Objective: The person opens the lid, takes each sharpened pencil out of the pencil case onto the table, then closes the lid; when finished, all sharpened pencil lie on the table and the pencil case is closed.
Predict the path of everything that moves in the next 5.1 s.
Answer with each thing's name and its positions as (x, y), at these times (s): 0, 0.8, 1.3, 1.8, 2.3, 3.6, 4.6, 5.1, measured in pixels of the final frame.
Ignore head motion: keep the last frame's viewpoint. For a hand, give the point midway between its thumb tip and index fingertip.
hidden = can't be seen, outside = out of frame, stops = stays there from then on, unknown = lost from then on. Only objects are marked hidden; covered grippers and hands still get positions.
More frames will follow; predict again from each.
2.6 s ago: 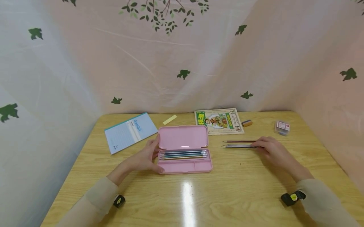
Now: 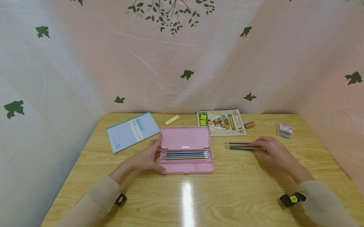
right hand: (252, 147) (210, 151) (198, 153) (197, 157) stops

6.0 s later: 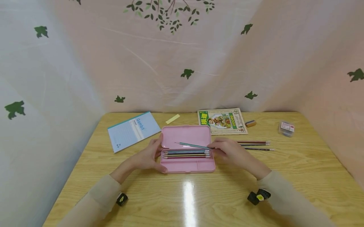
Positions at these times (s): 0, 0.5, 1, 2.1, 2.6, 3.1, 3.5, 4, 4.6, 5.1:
teal pencil: (196, 146) (223, 148) (245, 150) (249, 152) stops
right hand: (211, 150) (235, 151) (255, 154) (262, 155) (263, 154) (263, 153) (263, 153) (264, 153) (258, 150) (236, 150)

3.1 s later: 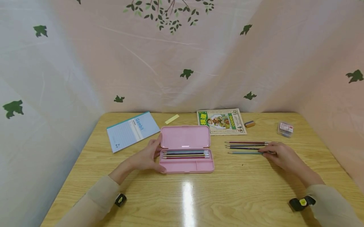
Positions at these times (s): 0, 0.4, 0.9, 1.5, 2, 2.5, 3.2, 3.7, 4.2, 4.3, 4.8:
right hand: (262, 154) (262, 153) (263, 153) (257, 151) (235, 150) (204, 151) (194, 153) stops

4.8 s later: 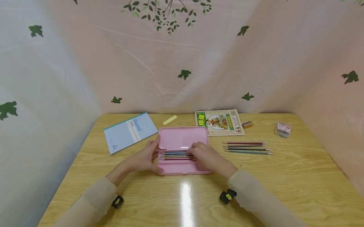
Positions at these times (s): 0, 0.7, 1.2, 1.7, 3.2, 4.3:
red striped pencil: (182, 159) (183, 159) (182, 157) (183, 157) (209, 151) (250, 158)
right hand: (191, 157) (191, 157) (190, 156) (189, 157) (215, 152) (257, 159)

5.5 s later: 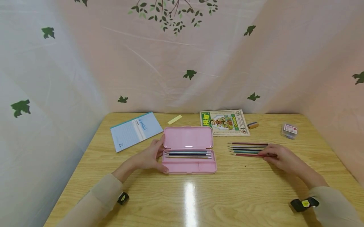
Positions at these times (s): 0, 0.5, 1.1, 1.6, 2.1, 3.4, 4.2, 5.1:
right hand: (261, 157) (261, 157) (261, 157) (245, 147) (211, 151) (191, 156) stops

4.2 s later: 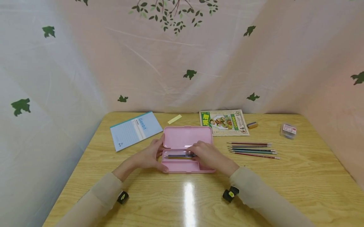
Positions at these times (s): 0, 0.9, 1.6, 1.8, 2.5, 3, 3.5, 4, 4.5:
dark blue pencil: (187, 156) (186, 156) (186, 155) (187, 154) (209, 147) (235, 146) (258, 151) (258, 156) (256, 156)
right hand: (190, 155) (190, 156) (190, 156) (192, 154) (215, 149) (238, 149) (262, 155) (267, 158) (262, 157)

